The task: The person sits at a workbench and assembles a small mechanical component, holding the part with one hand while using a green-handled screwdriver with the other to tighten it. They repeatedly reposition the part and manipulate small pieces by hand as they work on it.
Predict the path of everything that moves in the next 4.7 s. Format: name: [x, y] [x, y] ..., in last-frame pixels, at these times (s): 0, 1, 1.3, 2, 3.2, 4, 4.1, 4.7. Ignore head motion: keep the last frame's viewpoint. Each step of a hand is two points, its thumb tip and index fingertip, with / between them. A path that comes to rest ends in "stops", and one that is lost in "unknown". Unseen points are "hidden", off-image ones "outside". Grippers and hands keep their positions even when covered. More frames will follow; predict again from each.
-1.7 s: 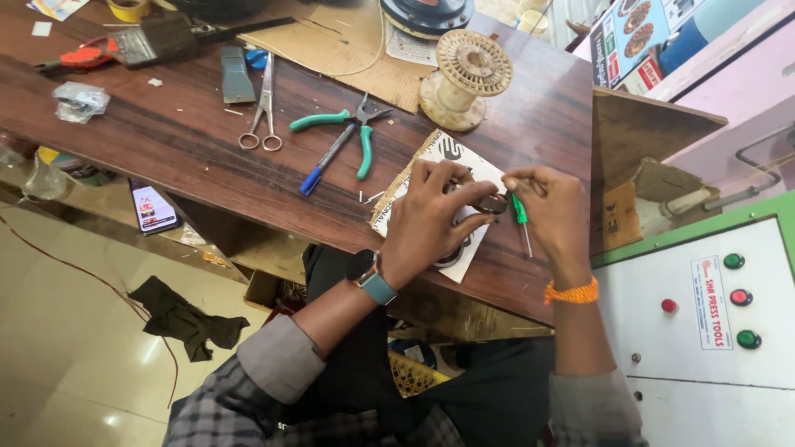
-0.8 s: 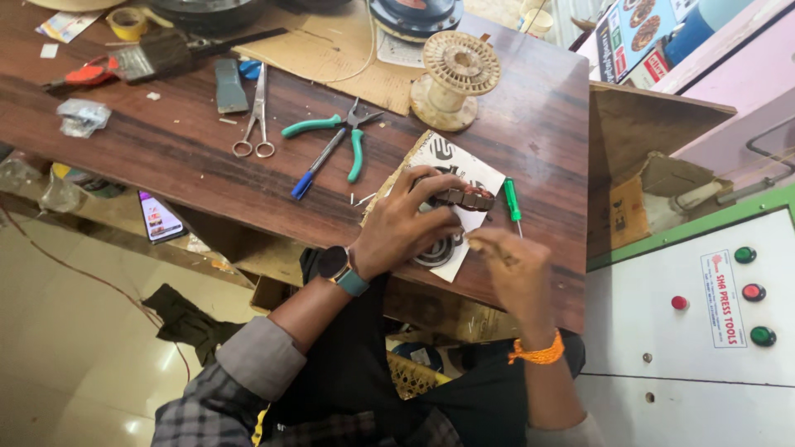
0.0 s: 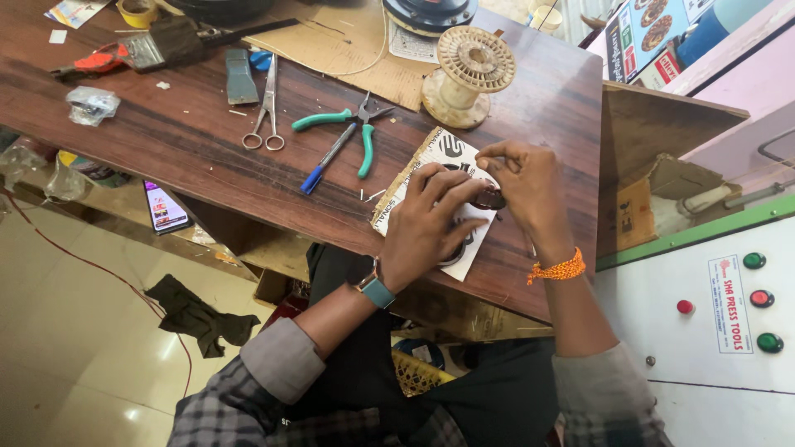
small motor stator with copper windings: [484, 197] [478, 194] [472, 192] [472, 196] [479, 196] [469, 193] [474, 197] [485, 200]
left hand: [482, 222]/[480, 182] [454, 221]/[489, 208] [461, 226]/[454, 210] [476, 222]/[464, 176] [466, 228]/[470, 212] [459, 209]/[440, 204] [465, 214]/[457, 190] [486, 216]/[488, 185]
right hand: [482, 162]/[484, 158] [464, 238]/[464, 228] [471, 245]/[470, 236] [474, 161]/[480, 155] [473, 249]/[474, 239] [480, 162]/[485, 158] [482, 163]/[486, 160] [506, 228]/[505, 217]

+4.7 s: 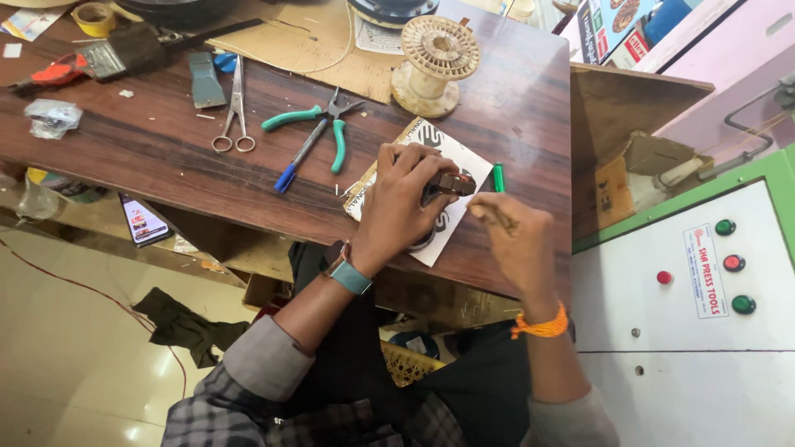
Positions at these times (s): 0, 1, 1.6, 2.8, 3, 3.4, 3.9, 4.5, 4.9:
small motor stator with copper windings: [451, 184] [438, 182] [447, 185] [445, 182] [443, 180] [427, 178] [441, 180] stops
left hand: [454, 200]/[453, 169] [431, 198]/[419, 192] [456, 206]/[451, 167] [435, 224]/[442, 204] [436, 203]/[424, 192] [429, 195]/[415, 188] [434, 197]/[423, 178] [453, 201]/[453, 169] [427, 215]/[456, 201]
right hand: [475, 211]/[474, 200] [459, 185]/[466, 178] [455, 149]/[454, 140] [447, 229]/[443, 217] [454, 202]/[454, 190] [446, 183]/[448, 175] [446, 156]/[451, 150] [473, 201]/[473, 190] [442, 228]/[439, 221]

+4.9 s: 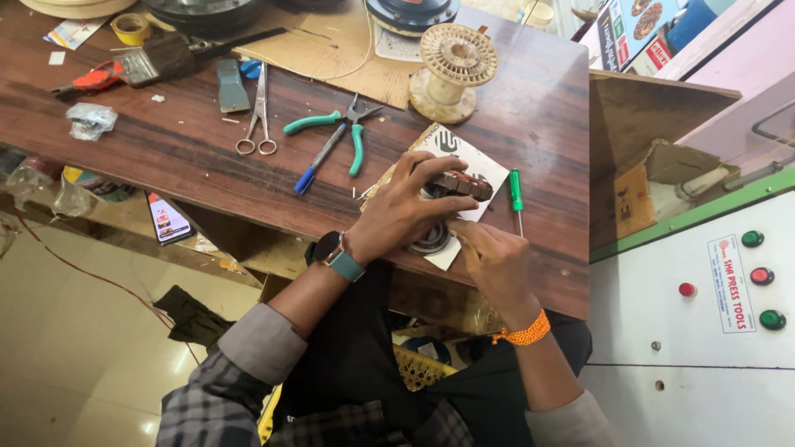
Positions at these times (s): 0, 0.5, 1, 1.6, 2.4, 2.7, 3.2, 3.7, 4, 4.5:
left hand: [443, 217]/[472, 203] [444, 222]/[453, 213] [444, 200]/[431, 194] [473, 202]/[469, 173] [452, 226]/[450, 210] [446, 201]/[432, 193] [463, 216]/[448, 167] [465, 205]/[467, 173] [459, 202]/[464, 170] [449, 211]/[441, 197]
right hand: [457, 230]/[455, 223] [449, 232]/[452, 223] [464, 169]/[468, 167] [507, 182]/[504, 175] [465, 228]/[462, 218] [473, 179]/[480, 176] [458, 147]/[464, 141] [490, 200]/[493, 192] [475, 213]/[476, 204] [465, 226]/[464, 216]

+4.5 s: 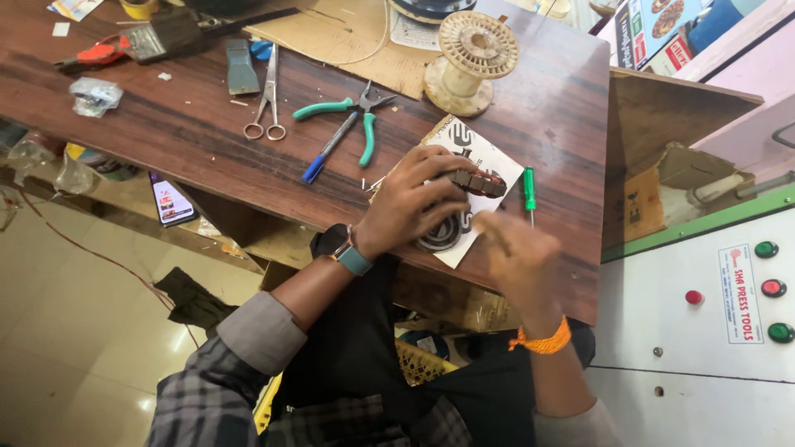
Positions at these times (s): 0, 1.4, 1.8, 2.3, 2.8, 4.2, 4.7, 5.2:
left hand: [464, 210]/[457, 194] [494, 203]/[496, 173] [466, 218]/[483, 209] [465, 196]/[455, 189] [493, 210]/[497, 173] [467, 206]/[459, 191] [476, 209]/[467, 178] [484, 205]/[493, 172]
right hand: [480, 226]/[480, 215] [511, 206]/[509, 191] [475, 232]/[476, 222] [485, 166]/[493, 158] [514, 176]/[511, 170] [490, 191]/[493, 182] [478, 155]/[482, 150] [520, 199]/[519, 197]

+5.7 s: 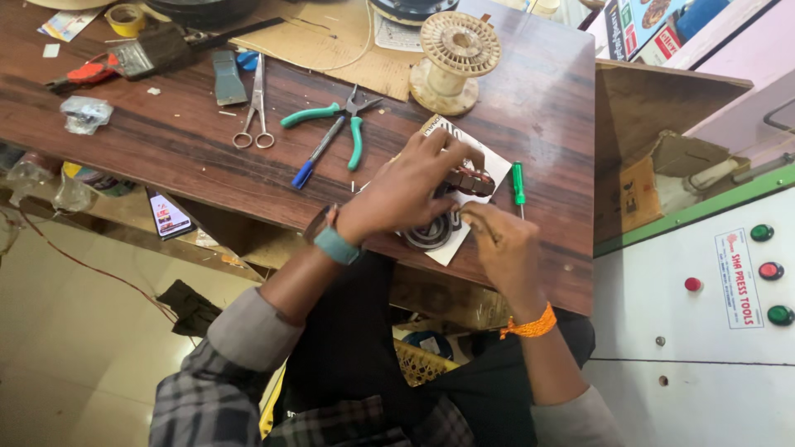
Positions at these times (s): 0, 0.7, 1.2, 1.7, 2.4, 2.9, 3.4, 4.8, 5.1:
small motor stator with copper windings: [468, 181] [454, 180] [459, 183] [462, 182] [452, 179] [455, 182] [461, 182] [461, 180] [454, 181]
left hand: [457, 207]/[475, 162] [446, 196]/[447, 178] [459, 213]/[452, 167] [468, 200]/[466, 166] [446, 196]/[432, 188] [449, 198]/[440, 172] [469, 198]/[465, 168] [455, 201]/[444, 191] [449, 199]/[438, 188]
right hand: [466, 216]/[466, 205] [473, 176]/[479, 170] [473, 153]/[478, 149] [485, 204]/[486, 192] [474, 187]/[478, 180] [463, 155]/[468, 153] [497, 200]/[499, 195] [488, 214]/[484, 203] [471, 174]/[477, 167]

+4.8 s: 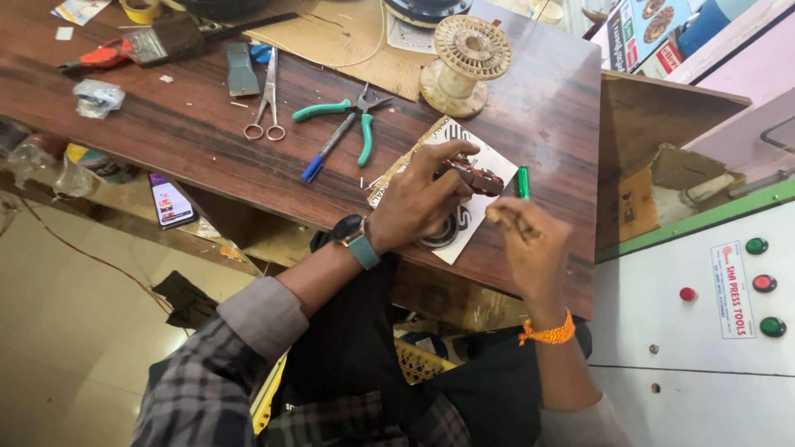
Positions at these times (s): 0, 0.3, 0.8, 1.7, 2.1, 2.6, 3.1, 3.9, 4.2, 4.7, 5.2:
left hand: [467, 199]/[457, 189] [462, 197]/[452, 186] [471, 202]/[463, 180] [461, 209]/[492, 202] [473, 206]/[466, 189] [467, 196]/[445, 189] [473, 197]/[485, 149] [466, 218]/[485, 209] [468, 200]/[463, 184] [460, 196]/[453, 182] [480, 197]/[492, 166]
right hand: [498, 213]/[494, 202] [484, 173]/[490, 167] [478, 149]/[485, 151] [467, 228]/[468, 218] [487, 217]/[491, 213] [484, 160]/[491, 159] [506, 175]/[509, 175] [466, 231]/[472, 227] [496, 205]/[499, 200] [477, 150]/[488, 151] [519, 178]/[522, 178]

